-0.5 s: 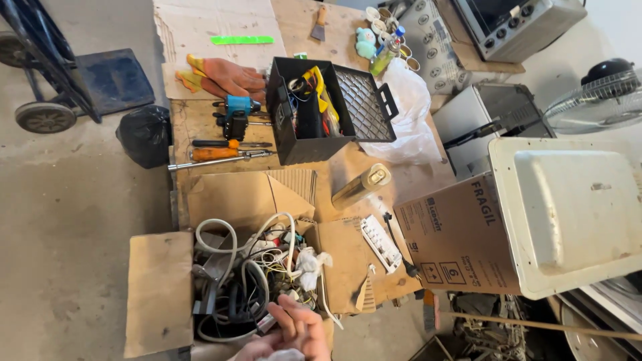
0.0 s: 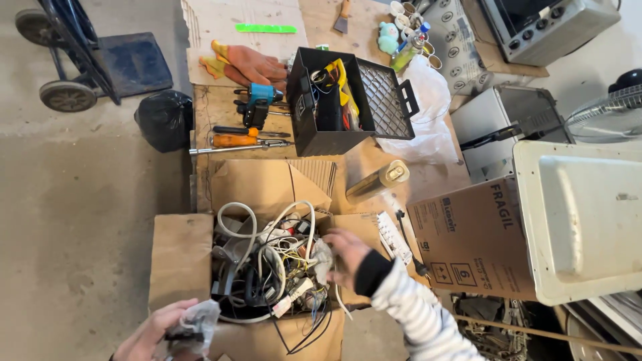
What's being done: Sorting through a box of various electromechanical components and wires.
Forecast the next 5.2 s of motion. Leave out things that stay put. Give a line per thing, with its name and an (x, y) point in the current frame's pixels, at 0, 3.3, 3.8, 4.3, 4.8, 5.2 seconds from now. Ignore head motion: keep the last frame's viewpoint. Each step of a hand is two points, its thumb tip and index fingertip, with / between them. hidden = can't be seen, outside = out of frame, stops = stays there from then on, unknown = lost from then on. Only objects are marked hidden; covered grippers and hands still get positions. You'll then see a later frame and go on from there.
open cardboard parts box: (269, 266) (269, 266) (269, 266) (253, 259) (238, 253) (225, 251)
white plastic switch panel: (393, 239) (393, 239) (379, 216) (385, 212) (366, 227) (366, 227)
gray plastic component housing: (194, 327) (356, 241) (356, 241) (356, 241) hidden hidden
whitish plastic pump part: (322, 260) (322, 192) (322, 192) hidden hidden hidden
timer switch with colored wires: (314, 298) (314, 298) (314, 298) (314, 298) (314, 298) (279, 285)
right hand: (328, 267)/(329, 234) (362, 249)/(367, 236) (386, 229)/(391, 225) (375, 229)/(394, 222) (317, 286)/(322, 258) (268, 291)/(283, 260)

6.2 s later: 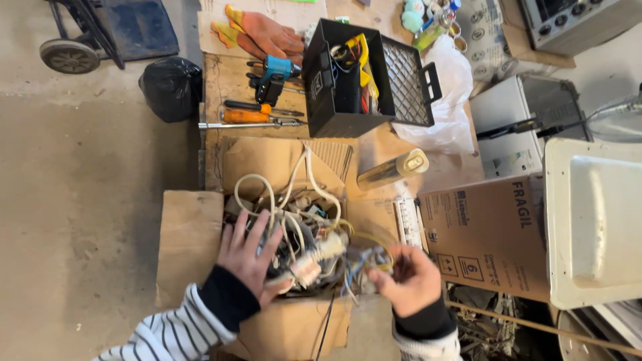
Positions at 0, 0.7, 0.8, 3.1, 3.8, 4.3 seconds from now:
timer switch with colored wires: (373, 269) (422, 231) (425, 235) (386, 219) stops
tangled white power cord bundle: (286, 221) (289, 215) (287, 216) hidden (365, 207) (339, 205)
left hand: (288, 284)/(279, 225) (276, 201)/(274, 213) (275, 203)/(273, 215) unknown
right hand: (374, 272)/(385, 251) (433, 231)/(438, 206) (436, 234)/(443, 210) (343, 274)/(345, 243) (360, 246)/(356, 237) (355, 218)/(366, 201)

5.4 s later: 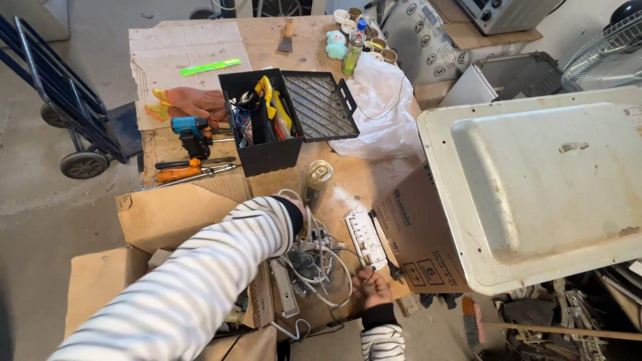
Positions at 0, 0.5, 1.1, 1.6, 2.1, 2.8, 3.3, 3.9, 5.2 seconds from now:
open cardboard parts box: (181, 281) (181, 281) (181, 281) (172, 300) (181, 299) (197, 304) (206, 296) stops
tangled white power cord bundle: (316, 256) (297, 232) stops
black cable tie: (233, 346) (233, 346) (233, 346) (233, 346) (233, 346) outside (264, 338) outside hidden
black hose with plastic valve: (184, 317) (184, 317) (184, 317) (184, 317) (184, 317) (184, 317) (184, 317) (184, 317) (208, 319)
left hand: (298, 220)/(297, 213) (224, 244)/(227, 205) outside/(82, 332) outside outside outside outside (160, 294)/(163, 284) (163, 327)/(158, 302)
right hand: (366, 277)/(364, 269) (334, 284)/(335, 273) (335, 320)/(334, 315) (226, 359)/(248, 313) (229, 352)/(268, 305) (213, 355)/(219, 342) (233, 326)/(239, 317) (206, 334)/(207, 325) (233, 351)/(241, 343)

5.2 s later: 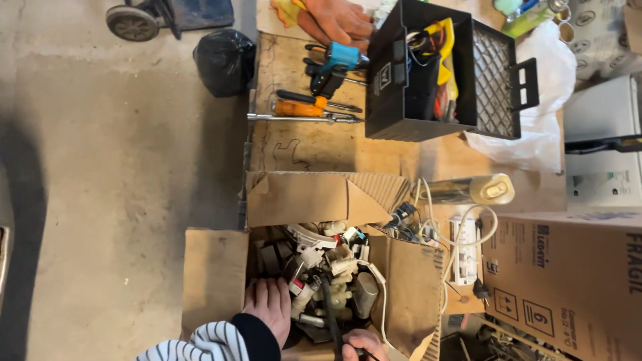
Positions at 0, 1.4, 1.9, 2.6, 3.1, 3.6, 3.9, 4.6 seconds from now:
black cable tie: hidden outside (596, 346) (518, 313) (493, 319) (471, 325) (456, 329) hidden
black hose with plastic valve: (331, 311) outside (471, 262) (406, 174) stops
cream solenoid valve: (339, 293) (339, 293) (332, 291) (475, 255) (445, 235) (423, 232) stops
silver cylindrical capacitor: (365, 294) (365, 294) (365, 294) (365, 294) (365, 294) (365, 294) (365, 294) (380, 284)
left hand: (286, 308)/(281, 279) (366, 335)/(377, 291) (351, 322)/(361, 291) (552, 311)/(552, 279) (510, 281)/(507, 253) (429, 298)/(424, 272) outside/(288, 325) outside
right hand: (345, 344)/(354, 338) outside (559, 322)/(562, 321) (501, 302)/(501, 292) (435, 294)/(436, 296) (448, 296)/(448, 285) (466, 335)/(463, 328) (376, 300)/(381, 276)

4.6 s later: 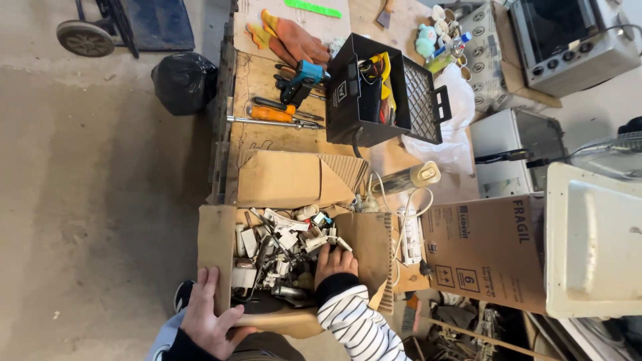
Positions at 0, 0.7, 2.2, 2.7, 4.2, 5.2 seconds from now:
silver cylindrical capacitor: (331, 261) (401, 318) hidden hidden hidden hidden
gray motor with brass fitting: hidden (312, 290) (312, 291) (311, 299) (294, 257) (264, 258)
flat gray worn sheet: hidden hidden hidden hidden (320, 314) (441, 282)
left hand: (255, 329)/(238, 308) (283, 311)/(265, 276) (303, 305)/(313, 302) (293, 321)/(297, 319) (279, 290)/(281, 271) (270, 284)/(261, 263)
right hand: (324, 264)/(329, 245) (399, 323)/(400, 311) (380, 338)/(394, 328) (335, 350)/(347, 328) (336, 350)/(346, 329) (469, 292)/(459, 289)

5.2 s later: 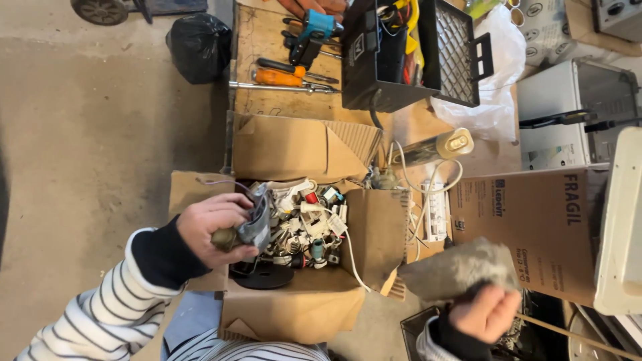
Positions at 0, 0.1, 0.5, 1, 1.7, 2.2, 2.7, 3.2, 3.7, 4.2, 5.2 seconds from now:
open cardboard parts box: (291, 233) (291, 233) (291, 233) (291, 233) (291, 233) (291, 233) (291, 233) (291, 233) (281, 181) (264, 192) (256, 209)
gray motor with brass fitting: (249, 223) (251, 230) (251, 240) (295, 254) (465, 225) (451, 173) (434, 178) (375, 140) (389, 133) hidden hidden
flat gray worn sheet: (459, 271) (457, 260) (466, 255) (413, 228) (399, 220) (412, 223) (422, 221) (422, 221) hidden hidden hidden
thin white cable with plug: (349, 244) (349, 244) (349, 244) (349, 244) (349, 244) (349, 244) (349, 244) (349, 244) (349, 244) (349, 244) (230, 266)
left hand: (253, 252)/(244, 229) (255, 257)/(245, 235) (257, 267)/(241, 245) (307, 288)/(300, 266) (472, 255)/(481, 235) (462, 194)/(453, 179) (444, 199)/(435, 181) (394, 155)/(370, 140) (246, 194)/(211, 143) (209, 256)/(172, 177) (167, 230)/(169, 208)
right hand: (491, 291)/(480, 284) (490, 269)/(481, 274) (494, 256)/(484, 240) (433, 225)/(439, 219) (418, 221)/(423, 217) (401, 236)/(413, 224) (363, 252)/(365, 228) (366, 254)/(372, 227) (365, 235)/(391, 214) (324, 278)/(336, 262) (227, 282)/(239, 263)

